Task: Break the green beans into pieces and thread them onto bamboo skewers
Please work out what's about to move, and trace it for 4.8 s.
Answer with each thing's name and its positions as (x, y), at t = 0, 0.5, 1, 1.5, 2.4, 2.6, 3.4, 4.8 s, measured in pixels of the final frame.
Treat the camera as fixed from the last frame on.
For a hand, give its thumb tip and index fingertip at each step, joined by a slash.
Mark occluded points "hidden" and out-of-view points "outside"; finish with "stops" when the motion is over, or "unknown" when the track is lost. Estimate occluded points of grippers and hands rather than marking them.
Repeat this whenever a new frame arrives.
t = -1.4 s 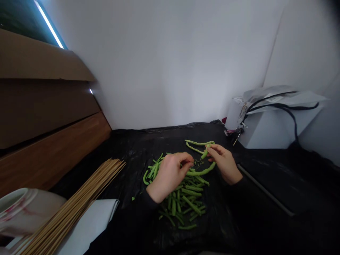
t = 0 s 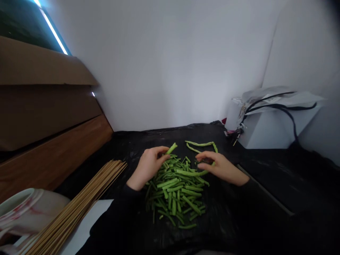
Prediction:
long green bean: (215, 147) (216, 147) (232, 147) (231, 166) (228, 167) (230, 166) (231, 168) (226, 163)
short green bean pieces: (171, 149) hidden hidden hidden hidden hidden (185, 172) (183, 171)
left hand: (170, 156)/(172, 151) (188, 165)/(188, 161) (185, 164)/(185, 163) (188, 163)/(190, 159) (190, 162)/(189, 177) (192, 164)/(192, 172) (200, 173)/(200, 168) (189, 168)/(190, 167)
right hand: (198, 165)/(196, 159) (197, 168)/(192, 168) (197, 163)/(189, 158) (194, 166)/(188, 157) (193, 169)/(193, 177) (195, 164)/(193, 164) (195, 171)/(192, 147) (193, 168)/(190, 170)

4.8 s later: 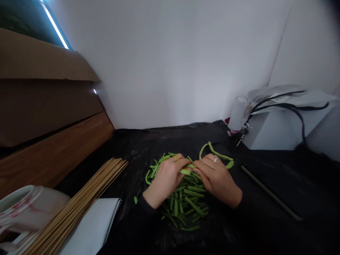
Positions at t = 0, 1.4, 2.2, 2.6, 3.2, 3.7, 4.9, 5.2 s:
long green bean: (231, 164) (211, 149) (208, 149) (199, 155) (210, 147) (206, 160) (224, 163) (223, 164)
short green bean pieces: (185, 171) (154, 151) (170, 157) (173, 160) (170, 158) (180, 166) (177, 162) (173, 160)
left hand: (191, 168)/(193, 167) (149, 142)/(155, 146) (186, 156)/(183, 159) (191, 159)/(188, 164) (183, 157)/(182, 156) (191, 164)/(193, 166) (192, 163)/(188, 155) (183, 159)/(184, 159)
right hand: (196, 169)/(193, 170) (198, 166)/(195, 161) (197, 166)/(194, 166) (202, 163)/(198, 161) (213, 156)/(209, 152) (198, 167)/(197, 161) (196, 168)/(193, 167) (196, 169)/(193, 165)

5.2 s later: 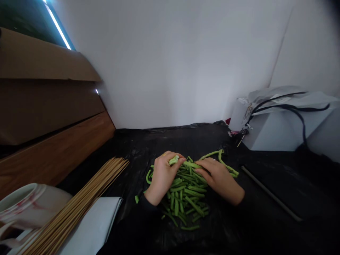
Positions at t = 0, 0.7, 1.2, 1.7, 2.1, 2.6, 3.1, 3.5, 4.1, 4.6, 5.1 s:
long green bean: (224, 164) (231, 165) (224, 160) (230, 168) (220, 167) (220, 162) stops
short green bean pieces: (174, 160) (188, 174) (183, 167) (188, 175) (181, 176) (182, 167) (169, 158) (177, 163) (170, 159) (187, 175) (188, 176)
left hand: (184, 159)/(185, 159) (188, 169)/(190, 168) (196, 167)/(195, 165) (189, 175)/(189, 174) (192, 179)/(187, 187) (195, 170)/(194, 169) (183, 155)/(184, 152) (194, 164)/(187, 162) (181, 156)/(180, 154) (186, 169)/(193, 161) (187, 170)/(194, 164)
right hand: (197, 169)/(194, 165) (199, 170)/(194, 163) (200, 167)/(194, 160) (195, 173)/(194, 173) (193, 180)/(193, 186) (198, 171)/(192, 165) (201, 166)/(195, 158) (196, 171)/(191, 162) (199, 166)/(196, 165) (198, 168)/(198, 174) (198, 170)/(195, 166)

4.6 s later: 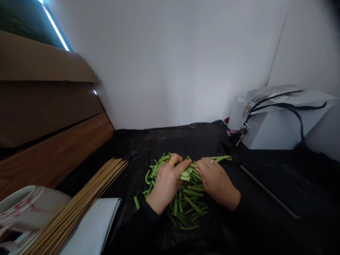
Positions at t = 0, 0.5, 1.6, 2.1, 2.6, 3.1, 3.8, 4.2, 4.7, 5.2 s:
long green bean: (219, 159) (220, 160) (220, 164) (221, 164) (221, 164) (227, 164) (237, 182) (215, 169) (232, 185) (191, 168)
short green bean pieces: (185, 175) (187, 176) (178, 167) (164, 157) (175, 165) (173, 164) (179, 168) (188, 181) (169, 162) (170, 163)
left hand: (185, 169)/(192, 161) (186, 170)/(192, 164) (197, 168)/(194, 164) (176, 152)/(173, 151) (192, 167)/(189, 166) (188, 162)/(187, 165) (192, 169)/(192, 171) (196, 182)/(197, 183) (184, 158)/(181, 159) (184, 158)/(180, 162)
right hand: (196, 168)/(197, 174) (196, 170)/(193, 165) (198, 170)/(195, 166) (197, 170)/(195, 169) (197, 171)/(194, 170) (197, 168)/(196, 164) (201, 167)/(196, 160) (215, 159)/(207, 146) (193, 173)/(190, 160) (193, 173)/(193, 177)

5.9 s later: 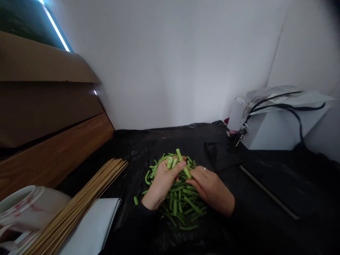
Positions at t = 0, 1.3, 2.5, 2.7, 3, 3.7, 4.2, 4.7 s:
long green bean: (188, 174) (197, 170) (236, 190) (235, 189) (226, 184) (232, 189) (233, 189) (193, 175)
short green bean pieces: (172, 163) (174, 166) (187, 180) (188, 181) (180, 179) (173, 167) (167, 164) (161, 166)
left hand: (187, 161)/(187, 159) (189, 167)/(186, 163) (188, 172)/(192, 162) (186, 174)/(188, 172) (190, 180)/(191, 179) (191, 167)/(189, 166) (183, 160)/(182, 158) (174, 156)/(173, 155)
right hand: (188, 180)/(190, 183) (198, 169)/(193, 157) (196, 171)/(195, 172) (194, 174)/(192, 174) (193, 176)/(192, 184) (194, 172)/(191, 169) (193, 173)/(190, 171) (192, 172)/(189, 172)

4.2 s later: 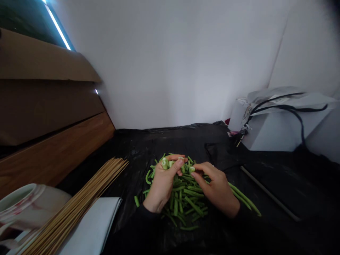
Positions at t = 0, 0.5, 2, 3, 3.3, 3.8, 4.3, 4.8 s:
long green bean: (234, 189) (194, 175) (227, 184) (192, 186) (200, 168) (215, 176) (230, 184) hidden
short green bean pieces: (168, 164) (162, 166) (182, 177) (181, 176) (179, 172) (171, 164) (163, 168) (179, 174)
left hand: (184, 160)/(183, 158) (175, 156)/(174, 155) (188, 174)/(190, 175) (189, 175)/(191, 177) (195, 176)/(188, 172) (183, 164)/(183, 159) (169, 155)/(169, 154) (179, 171)/(183, 168)
right hand: (194, 173)/(191, 171) (193, 172)/(190, 172) (194, 170)/(193, 174) (192, 184)/(189, 184) (199, 166)/(198, 166) (198, 179)/(194, 181) (199, 179)/(197, 183) (208, 187)/(203, 195)

